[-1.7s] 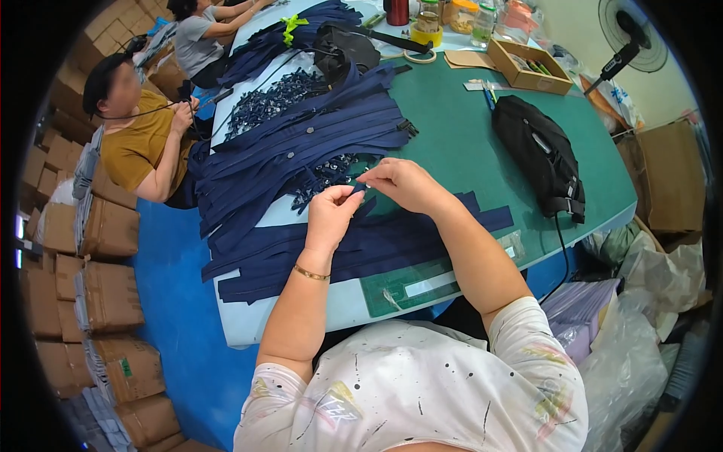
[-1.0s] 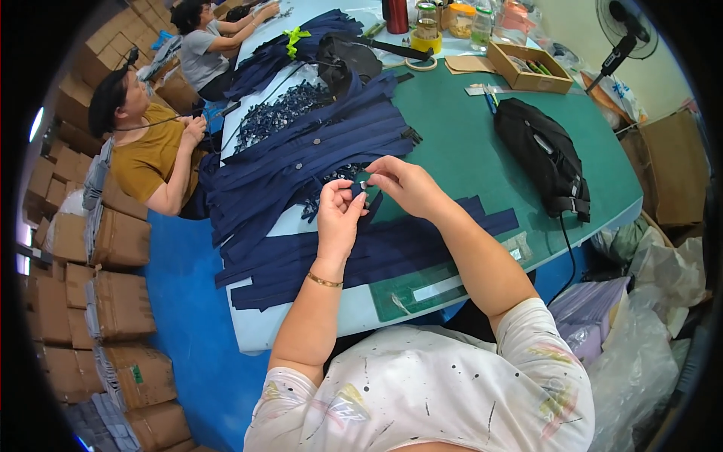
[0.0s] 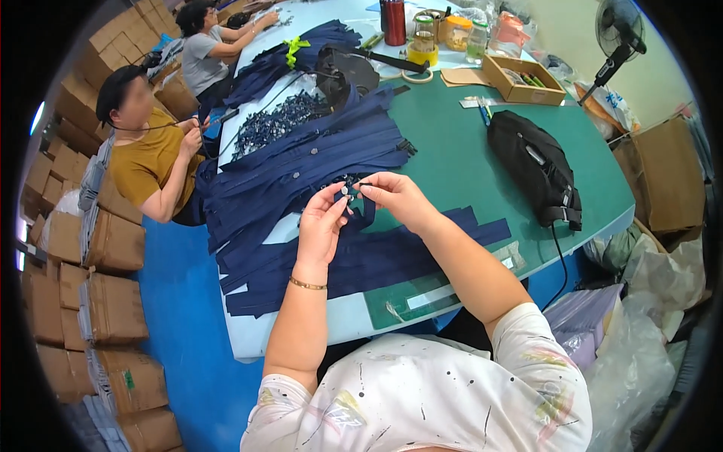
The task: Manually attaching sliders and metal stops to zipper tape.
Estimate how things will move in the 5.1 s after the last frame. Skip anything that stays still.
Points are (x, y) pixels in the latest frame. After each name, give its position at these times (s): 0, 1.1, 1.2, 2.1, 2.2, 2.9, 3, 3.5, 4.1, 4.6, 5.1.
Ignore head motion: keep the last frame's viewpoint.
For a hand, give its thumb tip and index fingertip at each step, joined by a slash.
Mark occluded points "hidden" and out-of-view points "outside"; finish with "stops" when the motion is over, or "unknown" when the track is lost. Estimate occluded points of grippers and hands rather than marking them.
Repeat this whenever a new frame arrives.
small metal zipper slider: (345, 191) (354, 206) (354, 206) (363, 205) (363, 206) (359, 201) stops
left hand: (343, 202)/(342, 185) (348, 211)/(352, 199) (348, 210)/(353, 199) (354, 211)/(357, 201) (355, 212)/(359, 204) (352, 210)/(351, 201) (354, 210)/(355, 204) (352, 208)/(352, 202) (353, 206)/(356, 204) (355, 207)/(360, 204) (361, 210)/(366, 210)
right hand: (363, 189)/(357, 187) (359, 207)/(362, 204) (358, 207)/(363, 204) (364, 214)/(358, 200) (367, 217)/(360, 200) (365, 207)/(358, 194) stops

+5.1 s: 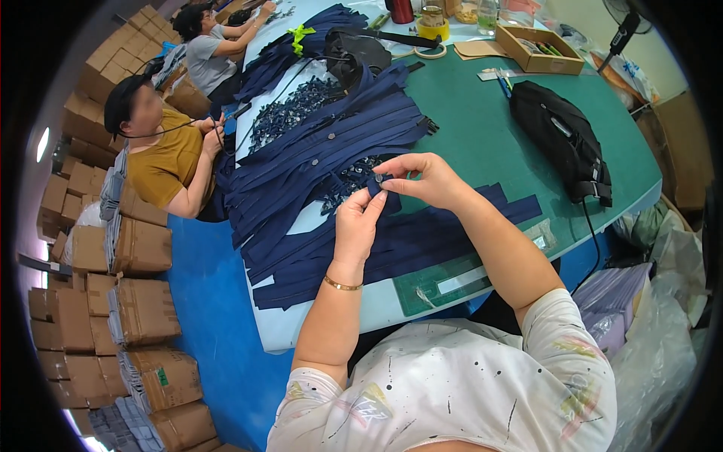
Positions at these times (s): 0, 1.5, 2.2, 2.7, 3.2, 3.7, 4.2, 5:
small metal zipper slider: (378, 177) (378, 183) (378, 186) (377, 183) (376, 181) (379, 183) (394, 157) (383, 178)
left hand: (383, 192)/(389, 191) (384, 196)/(378, 207) (381, 195)/(380, 200) (380, 193)/(383, 199) (380, 193)/(380, 197) (377, 189)/(386, 193) (369, 188)/(374, 184) (372, 193)/(377, 185)
right hand: (386, 186)/(377, 172) (386, 189)/(382, 183) (385, 192)/(386, 186) (383, 189)/(384, 182) (382, 188)/(384, 180) (380, 193)/(383, 186) (396, 160)/(396, 156) (390, 184)/(385, 177)

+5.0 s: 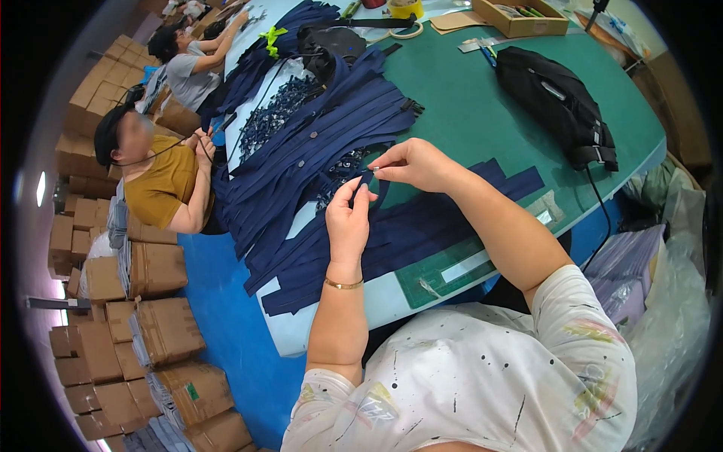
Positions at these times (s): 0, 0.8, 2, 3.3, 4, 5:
left hand: (362, 187)/(367, 178) (369, 186)/(372, 178) (378, 187)/(380, 188) (379, 189)/(380, 192) (377, 188)/(379, 187) (384, 190)/(382, 193)

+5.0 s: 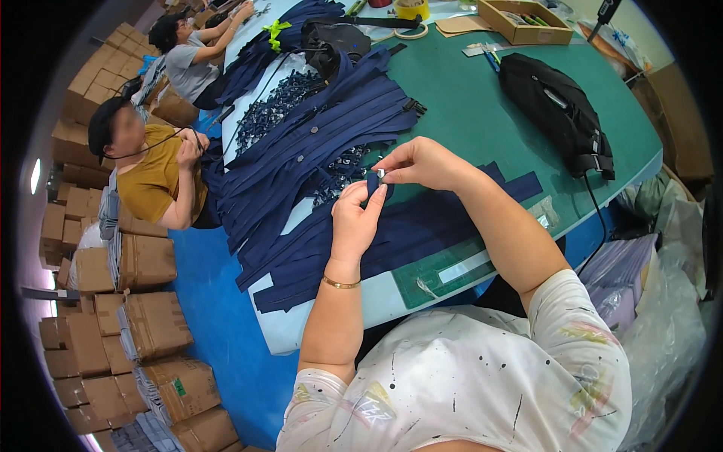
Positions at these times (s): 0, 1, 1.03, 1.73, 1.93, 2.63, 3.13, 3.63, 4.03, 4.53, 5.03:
small metal zipper slider: (381, 174) (373, 177) (373, 177) (372, 179) (374, 176) (373, 177) (370, 168) (370, 176) (368, 174) (366, 173) (362, 175)
left hand: (383, 188)/(381, 192) (375, 188)/(372, 199) (375, 188)/(372, 199) (376, 189)/(373, 193) (379, 189)/(375, 192) (375, 186)/(367, 200) (375, 186)/(365, 198) (374, 185)/(374, 190) (373, 186)/(374, 189) (371, 184)/(370, 190) (365, 186)/(362, 194)
right hand: (388, 181)/(378, 171) (384, 183)/(375, 170) (384, 183)/(374, 171) (379, 180)/(378, 175) (380, 179)/(381, 174) (378, 178)/(380, 174) (377, 174)/(378, 166) (376, 178)/(376, 172) (375, 180)/(377, 172) stops

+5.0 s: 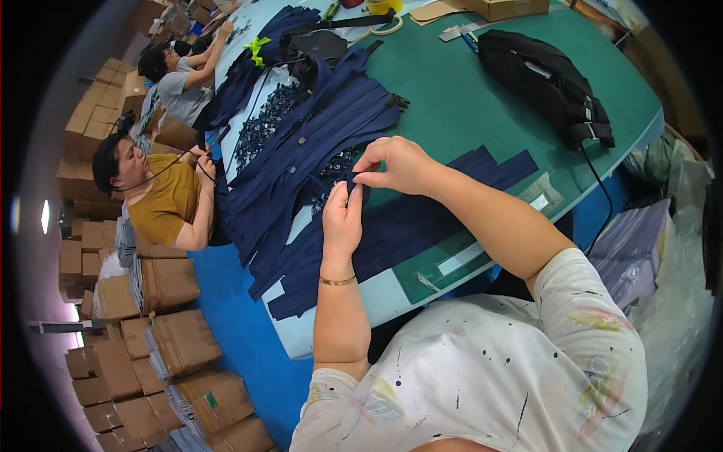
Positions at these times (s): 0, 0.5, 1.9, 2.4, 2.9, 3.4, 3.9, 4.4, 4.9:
navy zipper tape: (312, 231) (314, 229) (309, 169) (305, 183) (377, 239) (299, 148) (283, 162) stops
small metal zipper slider: (354, 176) (359, 172) (304, 179) hidden hidden hidden hidden hidden hidden
navy zipper tape: hidden hidden hidden hidden hidden hidden (412, 232) (414, 226) (389, 229)
left hand: (359, 186)/(358, 194) (357, 180)/(360, 191) (292, 206)/(290, 206) (302, 196)/(268, 154) (338, 305)/(331, 301) (278, 229)/(275, 241) (409, 235)/(402, 224) (403, 229)/(390, 212) (400, 234)/(395, 217)
right hand: (362, 181)/(362, 171) (360, 161)/(352, 150) (363, 94)/(373, 86) (285, 120)/(285, 99) (408, 196)/(418, 166) (367, 97)/(377, 86) (480, 195)/(482, 184) (465, 200)/(469, 191) (411, 223)/(413, 217)

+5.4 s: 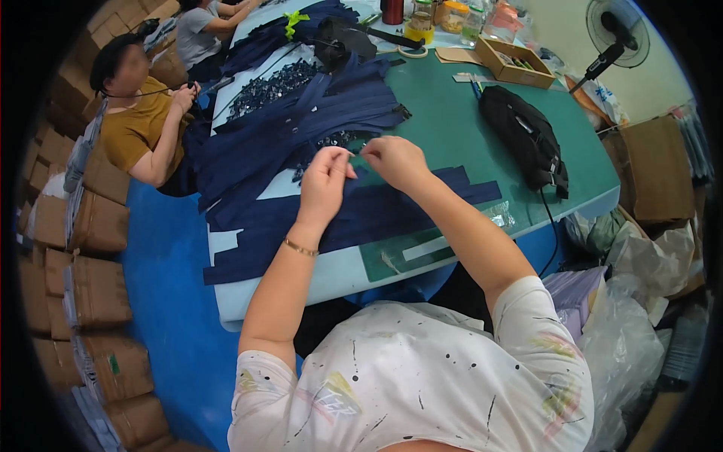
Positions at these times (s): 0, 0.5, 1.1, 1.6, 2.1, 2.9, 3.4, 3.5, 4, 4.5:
navy zipper tape: (328, 229) (315, 232) (320, 230) (319, 233) (322, 231) (308, 221) stops
small metal zipper slider: hidden (351, 157) (361, 144) (344, 156) (342, 157) (305, 147) (326, 157) (328, 158) (331, 161) (334, 165)
left hand: (344, 155)/(349, 157) (331, 167)/(333, 160) (339, 170)/(341, 164) (340, 173)/(338, 163) (339, 169)/(335, 159) (307, 158)/(302, 139) (325, 165)/(323, 147) (326, 167)/(325, 150) (329, 171)/(331, 154) (332, 175)/(336, 159)
right hand: (367, 156)/(368, 153) (356, 164)/(353, 153) (366, 138)/(354, 129) (347, 155)/(339, 150) (349, 155)/(342, 150) (350, 153)/(356, 150) (337, 166)/(337, 163) (338, 166)/(341, 162) (341, 170)/(346, 166) (343, 172)/(352, 165)

